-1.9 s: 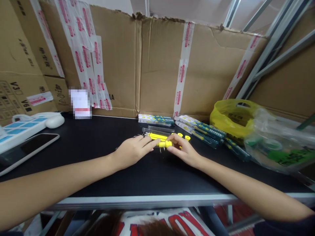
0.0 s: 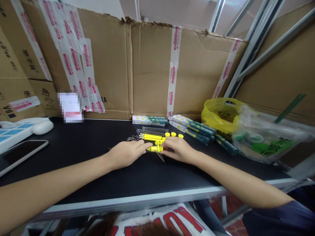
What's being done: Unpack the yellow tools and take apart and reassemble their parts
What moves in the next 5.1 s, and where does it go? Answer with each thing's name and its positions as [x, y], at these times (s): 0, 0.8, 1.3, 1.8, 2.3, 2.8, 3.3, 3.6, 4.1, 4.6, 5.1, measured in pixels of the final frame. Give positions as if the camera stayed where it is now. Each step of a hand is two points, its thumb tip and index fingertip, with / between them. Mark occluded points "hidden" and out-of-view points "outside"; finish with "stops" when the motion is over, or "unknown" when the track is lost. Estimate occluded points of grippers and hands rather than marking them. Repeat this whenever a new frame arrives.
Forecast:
metal wire loop handle: [160, 156] [159, 156] [161, 156] [162, 157] [163, 159] [163, 158] [161, 155] [155, 152] [156, 158] stops
right hand: [161, 152]/[164, 151] [160, 149]/[165, 154] [161, 149]/[164, 152] [160, 152]/[164, 152] [161, 157]/[165, 155] [160, 156]/[164, 155] [162, 152]/[166, 153] [162, 145]/[166, 153] [163, 151]/[164, 149] [162, 147]/[165, 153] [162, 151]/[164, 149]

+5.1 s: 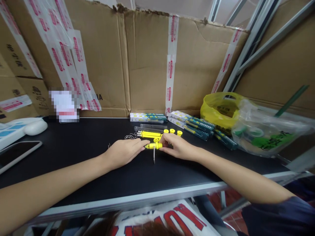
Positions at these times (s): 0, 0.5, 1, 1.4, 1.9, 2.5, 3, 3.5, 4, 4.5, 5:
metal wire loop handle: [154, 155] [155, 156] [158, 154] stops

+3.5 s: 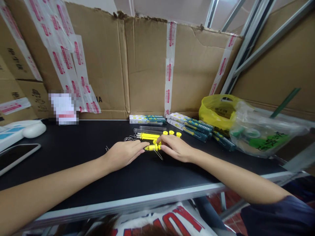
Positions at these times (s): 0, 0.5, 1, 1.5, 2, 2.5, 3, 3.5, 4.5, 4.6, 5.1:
small yellow screw knob: [159, 147] [161, 146] [160, 146] [160, 146] [160, 146] [160, 147] [160, 146] [162, 141] [180, 140] [179, 140] hidden
right hand: [160, 148]/[159, 146] [161, 150]/[160, 147] [160, 146]/[162, 150] [159, 147]/[158, 145] [159, 149]/[160, 146] [161, 151]/[160, 146] [159, 148]/[159, 147] [162, 144]/[162, 141] [180, 140]/[182, 139] [180, 141]/[181, 138] [161, 146]/[160, 143]

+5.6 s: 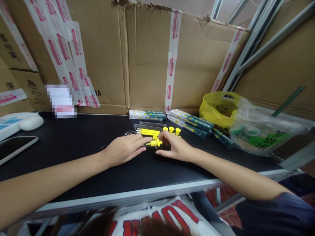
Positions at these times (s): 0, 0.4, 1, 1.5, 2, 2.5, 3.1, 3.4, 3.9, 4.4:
clear and yellow spring scale body: [134, 145] [133, 143] [133, 144] [132, 146] [132, 148] [128, 142] [123, 151] [122, 148] [119, 149] [119, 151]
yellow flanged end cap: [155, 143] [153, 139] [151, 139] [151, 144] [152, 146] [145, 139] [150, 157] [154, 155] stops
metal wire loop handle: [157, 148] [154, 145] [151, 146] [154, 152] [154, 154] [147, 147] [148, 142] hidden hidden hidden
left hand: [145, 149]/[151, 140] [142, 144]/[147, 137] [144, 145]/[148, 136] [145, 147]/[145, 141] [145, 149]/[144, 147] [140, 143]/[139, 140] [144, 155]/[142, 150] [145, 149]/[140, 145] [144, 151]/[139, 148] [145, 153]/[140, 149]
right hand: [157, 152]/[158, 142] [153, 149]/[153, 148] [153, 150]/[151, 150] [157, 144]/[153, 140] [157, 147]/[149, 143] [148, 140]/[146, 140] [149, 134]/[141, 135] [146, 134]/[141, 136] [146, 135]/[142, 134] [134, 133]/[133, 132]

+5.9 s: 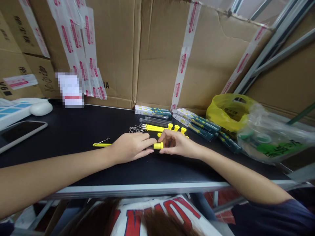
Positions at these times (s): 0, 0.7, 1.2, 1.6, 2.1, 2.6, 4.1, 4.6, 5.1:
clear and yellow spring scale body: [126, 146] [129, 142] [133, 141] [130, 142] [123, 139] stops
yellow flanged end cap: [158, 146] [160, 140] [161, 136] [167, 132] [163, 143] [162, 142] [157, 140] stops
left hand: [151, 149]/[153, 143] [150, 143]/[157, 134] [149, 142]/[152, 134] [146, 141]/[149, 137] [140, 141]/[141, 139] [141, 140]/[144, 136] [160, 178]/[153, 164] [159, 167]/[150, 162] [153, 145]/[152, 143]
right hand: [160, 152]/[161, 143] [161, 136]/[165, 145] [160, 135]/[165, 135] [168, 129]/[171, 129] [163, 145]/[165, 142] [161, 141]/[163, 142] [157, 135]/[161, 138] stops

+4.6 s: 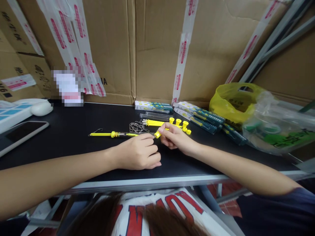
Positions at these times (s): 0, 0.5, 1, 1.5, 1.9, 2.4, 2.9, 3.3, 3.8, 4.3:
clear and yellow spring scale body: [122, 134] [122, 134] [122, 134] [122, 134] [122, 134] [122, 134] [122, 134] [127, 134] [132, 137] [138, 131]
yellow flanged end cap: [158, 134] [159, 135] [196, 120] [187, 124] [188, 124] hidden hidden hidden hidden hidden
left hand: [161, 161]/[152, 157] [155, 140]/[153, 138] [156, 143]/[153, 140] [156, 144]/[153, 141] [157, 143]/[153, 142] [155, 141]/[156, 139] [154, 143]/[156, 142] [134, 138]/[136, 131] [135, 139]/[136, 137] [136, 135]/[137, 132]
right hand: [157, 128]/[163, 132] [157, 129]/[163, 134] [194, 120]/[195, 118] [184, 125]/[185, 119] [160, 147]/[158, 145] [187, 125]/[185, 126] [185, 126]/[182, 125] [171, 130]/[170, 127] [159, 139]/[158, 136] [165, 127]/[165, 127]

